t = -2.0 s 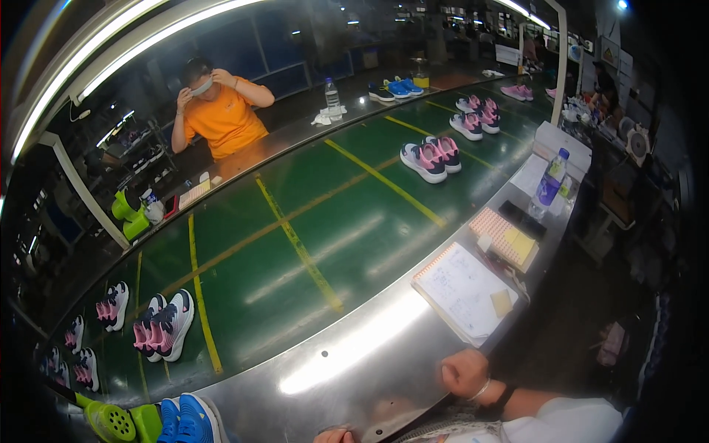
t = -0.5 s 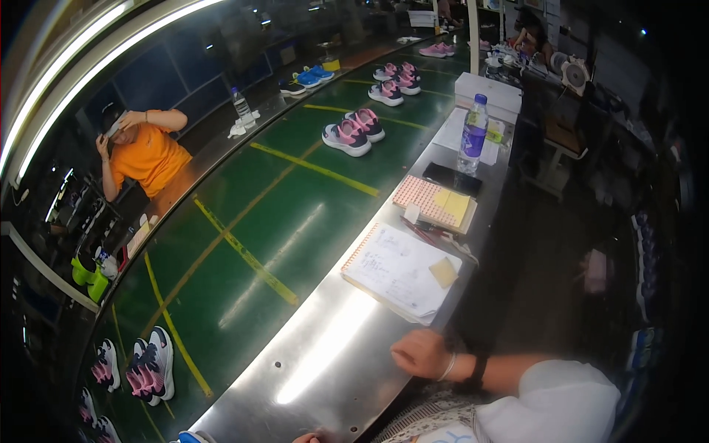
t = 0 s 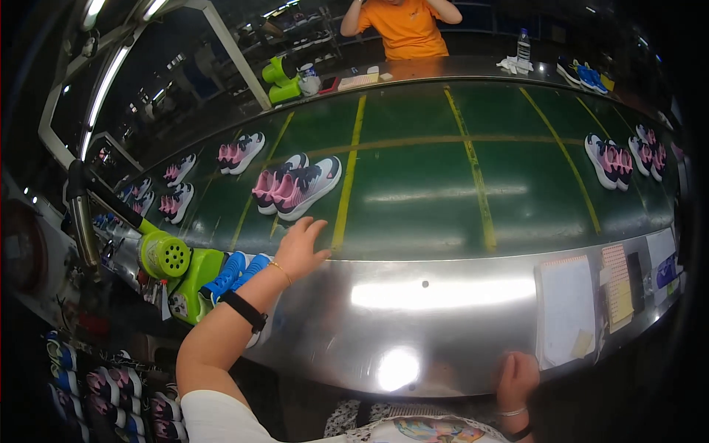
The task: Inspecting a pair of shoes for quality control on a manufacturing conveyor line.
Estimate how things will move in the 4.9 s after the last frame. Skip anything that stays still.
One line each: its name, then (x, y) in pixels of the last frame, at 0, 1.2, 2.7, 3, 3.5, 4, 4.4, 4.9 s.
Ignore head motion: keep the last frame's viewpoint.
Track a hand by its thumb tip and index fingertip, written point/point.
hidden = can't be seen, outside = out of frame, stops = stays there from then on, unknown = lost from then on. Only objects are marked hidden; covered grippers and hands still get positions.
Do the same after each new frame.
pink, navy and white sneaker: (277, 183) (409, 291) (406, 323) (403, 321) (395, 316) (392, 315) (385, 315) (376, 315)
pink, navy and white sneaker: (308, 188) (452, 320) (470, 334) (469, 332) (469, 331) (470, 327) (459, 328) (451, 329)
left hand: (327, 255)/(322, 222) (419, 366)/(403, 346) (385, 346)/(401, 325) (379, 343)/(398, 326) (364, 340)/(385, 326) (369, 360)/(369, 319) (369, 367)/(364, 327) (359, 366)/(352, 337)
right hand: (513, 359)/(511, 357) (459, 365)/(485, 330) (481, 363)/(475, 339) (482, 358)/(470, 342) (474, 365)/(473, 332) (462, 375)/(482, 336) (447, 376)/(474, 346) (435, 377)/(454, 358)

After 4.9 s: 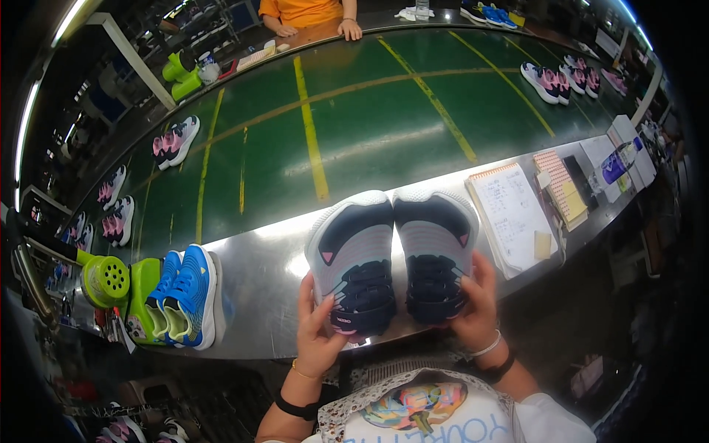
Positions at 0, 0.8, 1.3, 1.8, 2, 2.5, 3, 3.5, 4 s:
pink, navy and white sneaker: (352, 264) (334, 268) (324, 273) (316, 276) (317, 275) (308, 268) (288, 284) stops
pink, navy and white sneaker: (435, 255) (417, 265) (405, 270) (397, 273) (400, 269) (386, 275) (342, 313) (346, 326) (331, 331)
left hand: (354, 329)/(337, 297) (322, 335)/(315, 299) (310, 338)/(305, 303) (312, 340)/(301, 308) (310, 339)/(302, 311) (317, 324)/(299, 291) (329, 354)/(317, 272) unknown
right hand: (438, 311)/(455, 279) (428, 327)/(436, 293) (418, 334)/(418, 305) (411, 336)/(409, 309) (411, 336)/(411, 312) (397, 337)/(410, 301) (377, 378)/(378, 344) (371, 388)/(367, 372) (362, 392)/(358, 376)

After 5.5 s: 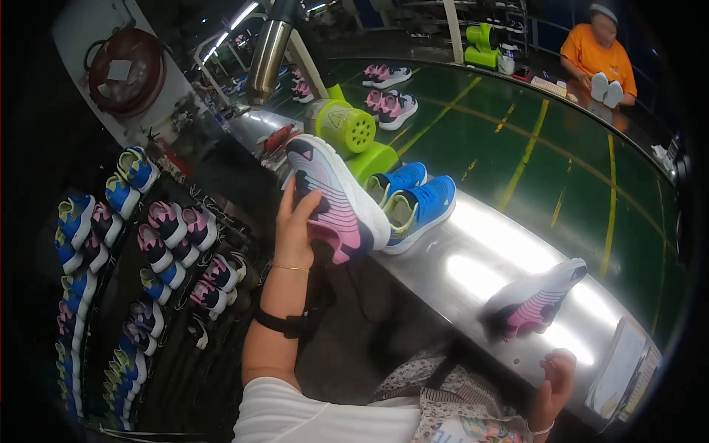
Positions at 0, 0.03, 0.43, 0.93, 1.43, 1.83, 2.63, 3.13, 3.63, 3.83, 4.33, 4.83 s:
pink, navy and white sneaker: (536, 301) (536, 301) (536, 301) (536, 301) (536, 301) (536, 301) (536, 301) (536, 301) (536, 301) (536, 301) (536, 301) (512, 280)
pink, navy and white sneaker: (336, 199) (318, 196) (271, 173) (280, 169) (482, 301) (528, 385) (519, 384) (515, 386) (511, 376) (511, 374) (549, 368) (539, 333)
left hand: (326, 197)/(310, 176) (304, 191)/(290, 175) (255, 157)/(247, 157) (259, 152)/(257, 154) (469, 322)/(479, 257) (534, 380)/(552, 309) (547, 383)/(581, 318) (542, 386)/(577, 323) (548, 371)/(573, 320) (547, 366)/(572, 321) (548, 307)/(557, 280) (510, 265)/(516, 263)
right hand: (544, 384)/(553, 361) (544, 382)/(553, 359) (542, 377)/(549, 353) (544, 374)/(550, 354) (568, 351)/(568, 318) (604, 334)/(575, 331) (602, 316)/(561, 342) (598, 319)/(559, 345) (590, 311)/(555, 333) (589, 309)/(555, 330) (607, 286)/(589, 310) (577, 315)/(596, 310)

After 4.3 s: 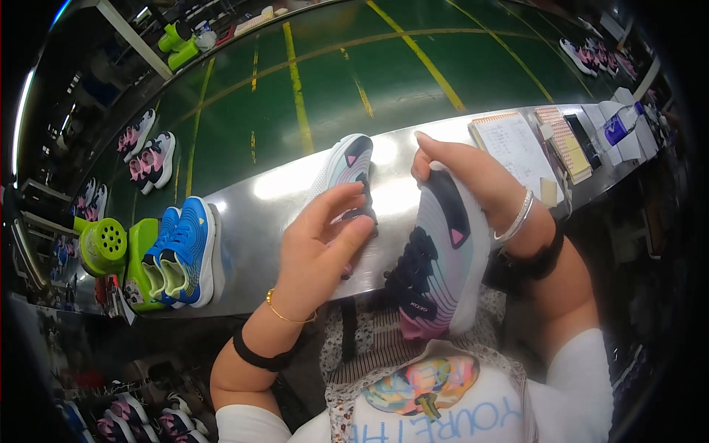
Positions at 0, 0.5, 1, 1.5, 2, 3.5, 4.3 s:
pink, navy and white sneaker: (345, 177) (331, 211) (321, 192) (348, 186) (338, 188) (301, 190) (420, 23)
pink, navy and white sneaker: (441, 257) (405, 222) (420, 189) (420, 181) (405, 181) (367, 160) (461, 25)
left hand: (359, 224)/(348, 186) (305, 210)/(316, 196) (300, 189)/(326, 179) (318, 187)/(341, 171) (299, 196)/(302, 179) (274, 275)/(274, 269) (269, 277)/(270, 269)
right hand: (416, 132)/(420, 174) (423, 178)/(446, 148) (454, 178)/(430, 166) (436, 172)/(411, 159) (427, 179)/(412, 177) (348, 232)/(343, 186) (488, 155)/(484, 134)

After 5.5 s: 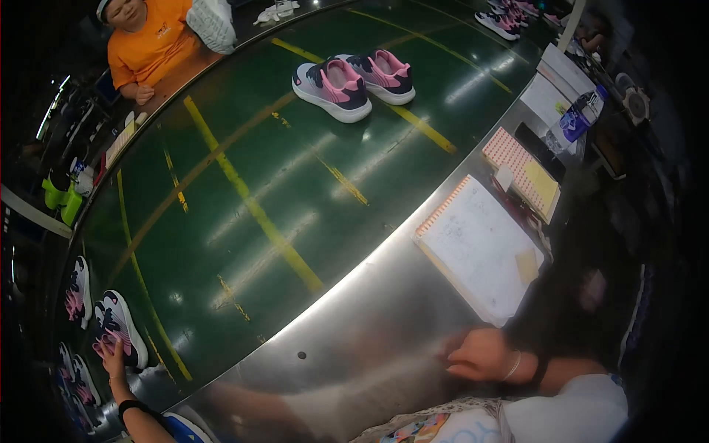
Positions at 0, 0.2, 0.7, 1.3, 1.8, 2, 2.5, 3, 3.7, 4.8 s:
pink, navy and white sneaker: (105, 330) (103, 331) (136, 338) (300, 405) (302, 392) (299, 399) (300, 407) (283, 400) (280, 412) (295, 438)
pink, navy and white sneaker: (125, 329) (123, 329) (159, 339) (348, 370) (357, 360) (372, 358) (370, 369) (362, 358) (352, 385) (360, 420)
left hand: (117, 346)/(96, 338) (120, 343)/(99, 338) (157, 372)/(149, 358) outside (312, 439)/(289, 419) outside/(287, 425) outside/(300, 429) outside/(273, 437) outside outside/(244, 433)
right hand: (448, 368)/(454, 360) (448, 368)/(453, 360) (442, 360)/(445, 356) (404, 418)/(393, 369) (392, 393)/(378, 358) (415, 382)/(391, 370) (407, 393)/(381, 383) (404, 417)/(393, 370) (397, 426)/(391, 420) (400, 417)/(394, 382)

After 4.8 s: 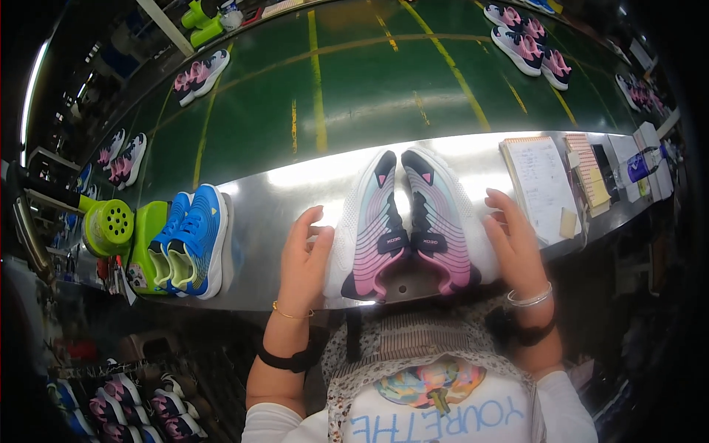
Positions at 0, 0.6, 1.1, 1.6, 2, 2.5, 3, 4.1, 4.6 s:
pink, navy and white sneaker: (370, 229) (351, 217) (371, 206) (379, 209) (380, 207) (379, 203) (393, 201) (415, 134) (493, 43)
pink, navy and white sneaker: (445, 224) (454, 210) (441, 202) (435, 201) (436, 200) (435, 199) (451, 177) (464, 108) (524, 51)
left hand: (332, 231)/(321, 208) (318, 212)/(338, 196) (342, 207)/(367, 193) (349, 231)/(350, 205) (401, 279)/(395, 251) (403, 276)/(399, 253) (336, 270)/(330, 257) (335, 273)/(333, 269) (335, 272)/(335, 271)
right hand: (483, 226)/(490, 194) (483, 196)/(459, 186) (468, 193)/(437, 186) (470, 204)/(464, 191) (483, 206)/(478, 194) (446, 242)/(446, 212) (418, 272)/(430, 237) (458, 184)/(461, 145) (564, 123)/(565, 116)

